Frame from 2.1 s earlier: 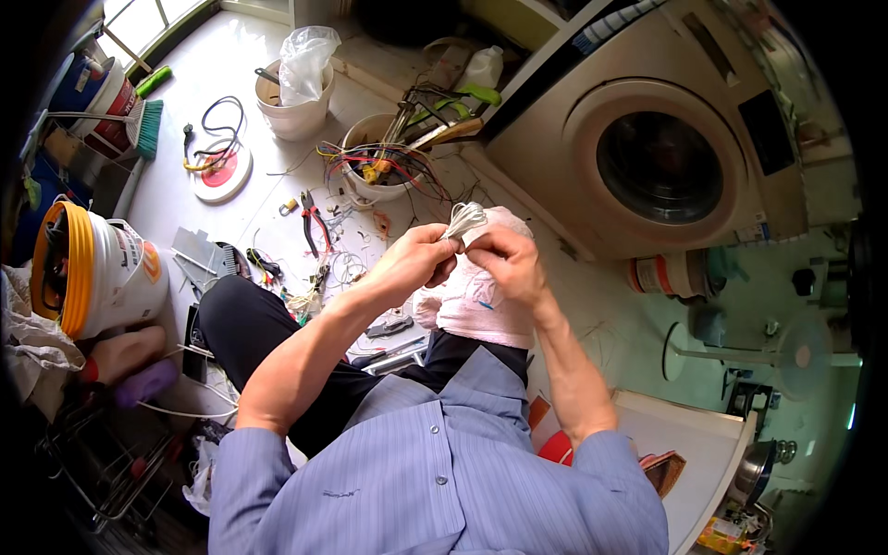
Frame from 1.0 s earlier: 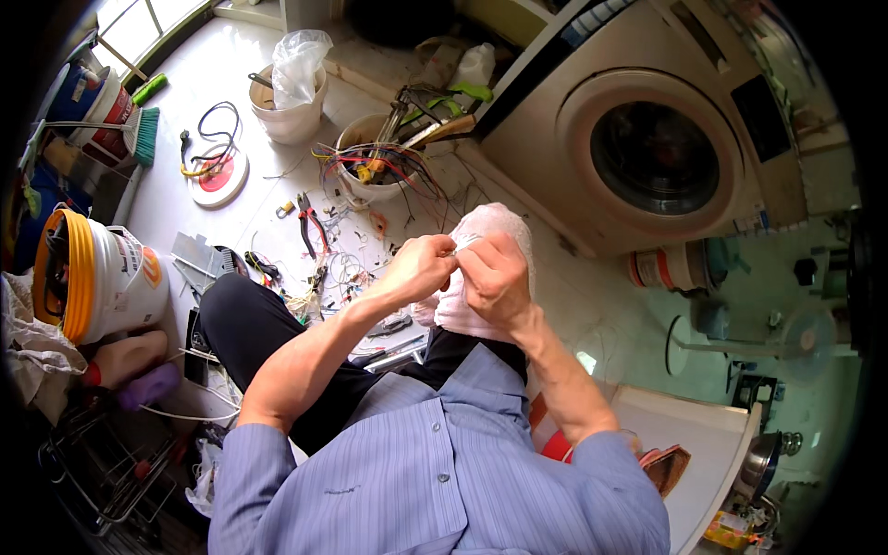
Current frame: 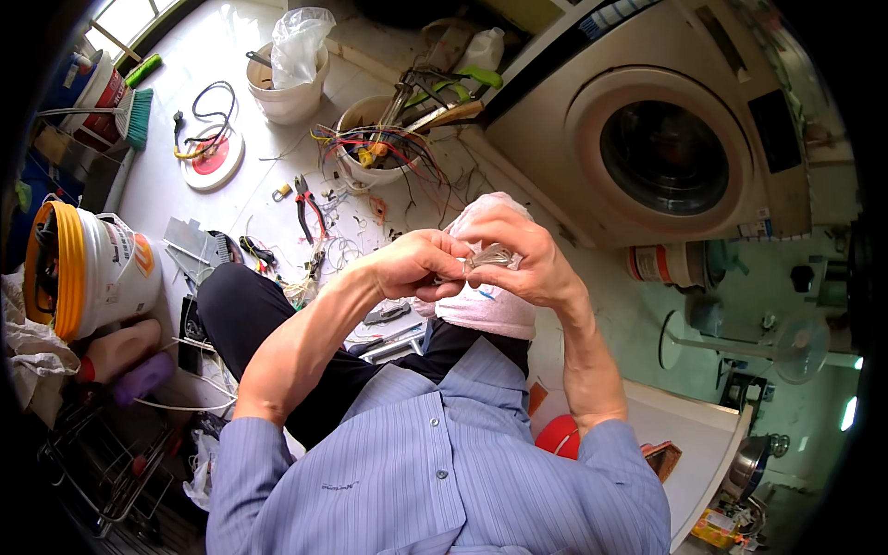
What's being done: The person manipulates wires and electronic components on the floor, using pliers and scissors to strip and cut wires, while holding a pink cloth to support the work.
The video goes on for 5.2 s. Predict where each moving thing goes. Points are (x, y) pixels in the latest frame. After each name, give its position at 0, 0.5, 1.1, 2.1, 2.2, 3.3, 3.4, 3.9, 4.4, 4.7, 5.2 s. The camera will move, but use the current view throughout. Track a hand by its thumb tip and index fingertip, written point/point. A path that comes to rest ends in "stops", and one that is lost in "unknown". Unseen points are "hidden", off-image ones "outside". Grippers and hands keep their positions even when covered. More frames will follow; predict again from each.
folded silver-white wire bundle: (488, 258) (485, 233) (473, 272) (498, 260) (498, 261) (513, 258) (511, 261) (521, 268) (523, 274) (526, 272) (507, 284)
left hand: (465, 269)/(472, 279) (463, 242)/(450, 245) (471, 268)/(474, 279) (478, 267)/(484, 254) (479, 267)/(485, 255) (492, 269)/(497, 252) (496, 274)/(502, 254) (500, 277)/(513, 286) (504, 287)/(522, 291) (508, 294)/(503, 249) (508, 296)/(502, 279)
right hand: (475, 281)/(468, 234) (469, 235)/(469, 231) (489, 273)/(469, 250) (499, 271)/(497, 254) (501, 273)/(500, 251) (518, 274)/(524, 246) (523, 271)/(525, 250) (539, 310)/(510, 255) (514, 281)/(508, 279) (525, 276)/(530, 262) (521, 290)/(524, 279)

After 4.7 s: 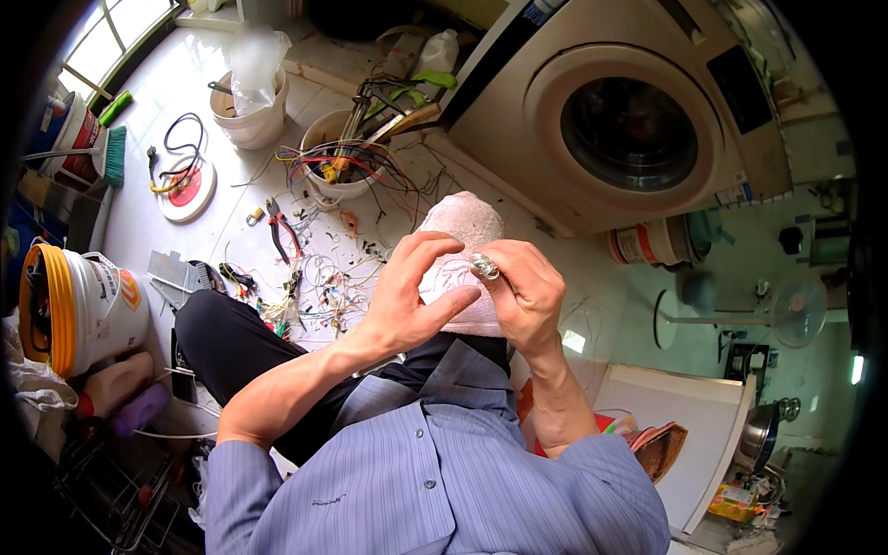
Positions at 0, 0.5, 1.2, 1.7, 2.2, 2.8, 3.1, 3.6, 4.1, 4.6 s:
folded silver-white wire bundle: (484, 266) (465, 281) (478, 256) (514, 310) (501, 365) hidden hidden hidden hidden hidden
left hand: (469, 290)/(458, 245) (469, 293)/(460, 275) (431, 230)/(470, 251) (381, 244)/(379, 247) (342, 266)/(342, 269) (346, 279)/(335, 288) (339, 284)/(337, 275) (337, 263)/(334, 253) (305, 282)/(305, 282) (330, 343)/(324, 352)
right hand: (485, 271)/(486, 256) (481, 285)/(482, 273) (500, 281)/(504, 264) (519, 315)/(518, 311) (504, 363)/(504, 357) (505, 376)/(504, 382) (493, 349)/(496, 340) (473, 281)/(491, 237) (453, 219)/(457, 199) (470, 224)/(470, 209)

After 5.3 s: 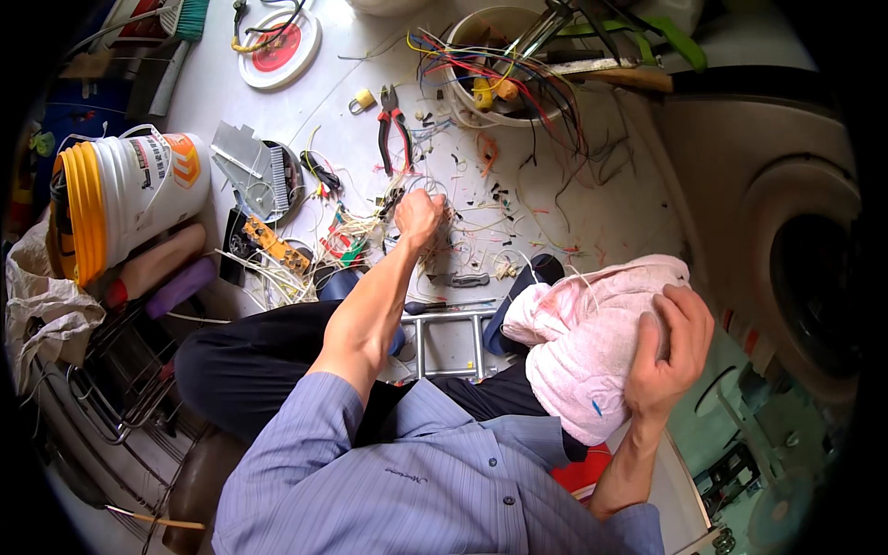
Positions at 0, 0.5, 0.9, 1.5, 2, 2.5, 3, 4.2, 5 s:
taped wire harness with blue connectors: (387, 204) (387, 204) (387, 204) (387, 204) (387, 204) (387, 204) (387, 204) (317, 183) (336, 329)
few white wire insulation strands: hidden (446, 222) (449, 234) (404, 244) (180, 364) (285, 324) hidden hidden hidden
left hand: (439, 197)/(426, 204) (447, 204)/(448, 207) (452, 214)/(453, 215) (406, 192)/(408, 199) (122, 336)/(134, 346) (265, 331)/(271, 332) (320, 257)/(312, 240) (295, 212)/(300, 213) (283, 366)/(314, 337)
right hand: (654, 320)/(664, 303) (656, 315)/(665, 299) (660, 312)/(667, 299) (657, 294)/(664, 285) (649, 275)/(656, 267) (657, 270)/(660, 255) (652, 290)/(655, 277) (650, 293)/(656, 283) (398, 348)/(393, 275)

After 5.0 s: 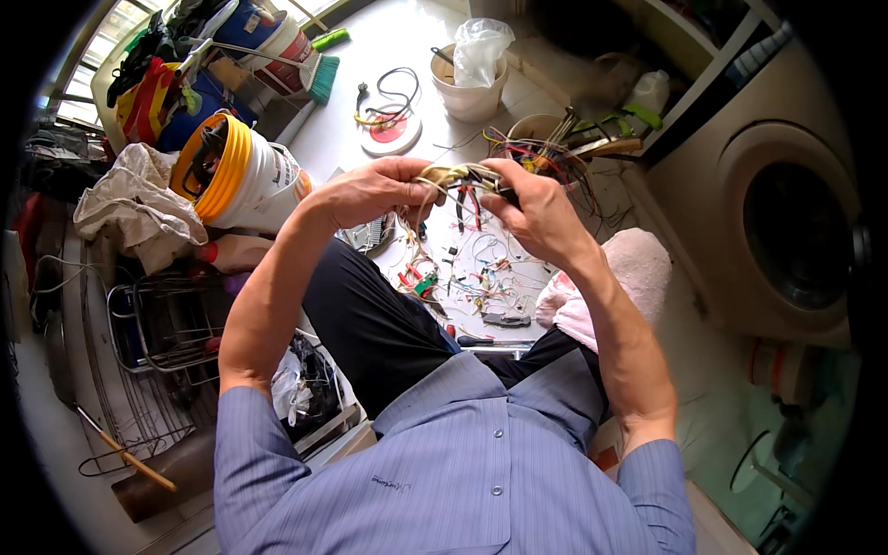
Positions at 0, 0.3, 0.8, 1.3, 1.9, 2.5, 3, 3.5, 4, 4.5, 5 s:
taped wire harness with blue connectors: (465, 175) (512, 194) (532, 206) (521, 206) (478, 157) (576, 179) (589, 165) (554, 159) (509, 207) (512, 229) (497, 237)
bunch of cream wire insulation strands: hidden (459, 234) (381, 238) (334, 239) (411, 288) (359, 325) (343, 332) (369, 332) hidden hidden hidden
yellow wire: hidden hidden hidden hidden hidden (560, 250) (564, 249) (557, 257) (554, 242) (551, 227) (548, 211)
left hand: (434, 189)/(443, 198) (457, 214)/(484, 239) (360, 205)/(372, 222) (289, 220)/(297, 239) (404, 323)/(397, 329) (327, 331)/(327, 347) (313, 332)/(310, 334) (380, 344)/(372, 350) (410, 212)/(409, 187) (504, 239)/(516, 244) (492, 251)/(501, 250)
right hand: (485, 201)/(489, 162) (536, 209)/(535, 198) (556, 229)/(553, 227) (547, 228)/(540, 235) (504, 194)/(475, 201) (604, 179)/(595, 187) (617, 174)/(609, 182) (578, 172)/(569, 184) (521, 223)/(520, 222) (563, 214)/(561, 205) (501, 243)/(509, 238)

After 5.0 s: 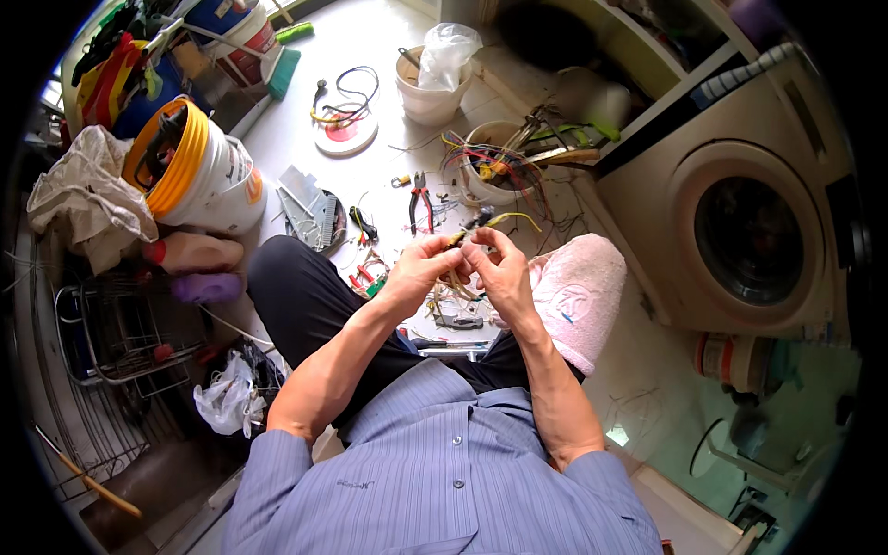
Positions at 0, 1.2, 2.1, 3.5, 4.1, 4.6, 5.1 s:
taped wire harness with blue connectors: (462, 240) (470, 279) (445, 246) (488, 214) (584, 164) (615, 131) (618, 148)
thin white wire strand: hidden (527, 254) (273, 327) hidden hidden hidden hidden
curved white wire strand: hidden hidden hidden (396, 269) (329, 321) (329, 325) (329, 331)
yellow wire: (516, 216) (519, 236) (508, 235) hidden (615, 298) (608, 260) (617, 286)
left hand: (459, 253)/(468, 252) (459, 292)/(457, 280) (440, 252)/(445, 255) (394, 270)/(398, 277) (291, 293)/(292, 296) (371, 320)/(387, 300) (503, 277)/(496, 250)
right hand: (469, 245)/(475, 241) (550, 224)/(547, 237) (302, 339)/(287, 307) (519, 214)/(524, 219) (613, 194)/(609, 205) (634, 162)/(619, 170) (647, 176)/(635, 185)

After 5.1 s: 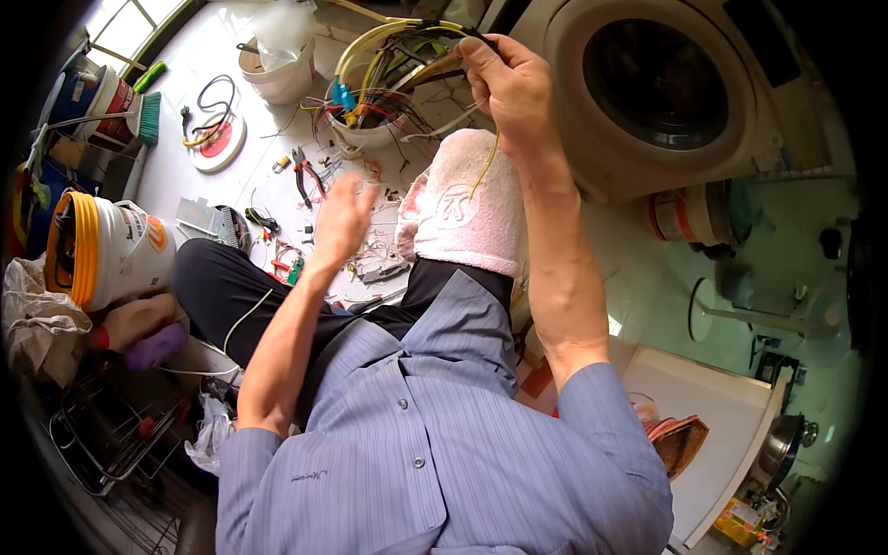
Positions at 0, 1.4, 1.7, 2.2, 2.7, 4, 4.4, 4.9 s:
taped wire harness with blue connectors: (423, 26) (376, 109) (373, 201) (391, 202) (405, 194) hidden (369, 203) (369, 203)
coiled black cable with colored plugs: (262, 221) (262, 221) (262, 221) (292, 203) (320, 211) (294, 195) (294, 195) hidden
yellow wire: (487, 165) (362, 209) (359, 260) (369, 242) (379, 238) (381, 146) (362, 170) (274, 159)
left hand: (389, 211)/(372, 188) (336, 216)/(338, 215) (277, 242)/(277, 242) (304, 218)/(303, 219) (321, 222)/(324, 226) (353, 191)/(358, 205) (326, 204)/(327, 209) (273, 186)/(284, 179)
right hand: (469, 38)/(462, 54) (379, 120)/(370, 131) (361, 183)/(356, 195) (372, 183)/(369, 193) (387, 177)/(382, 186) (378, 151)/(377, 162) (400, 129)/(395, 133) (387, 244)/(389, 244)

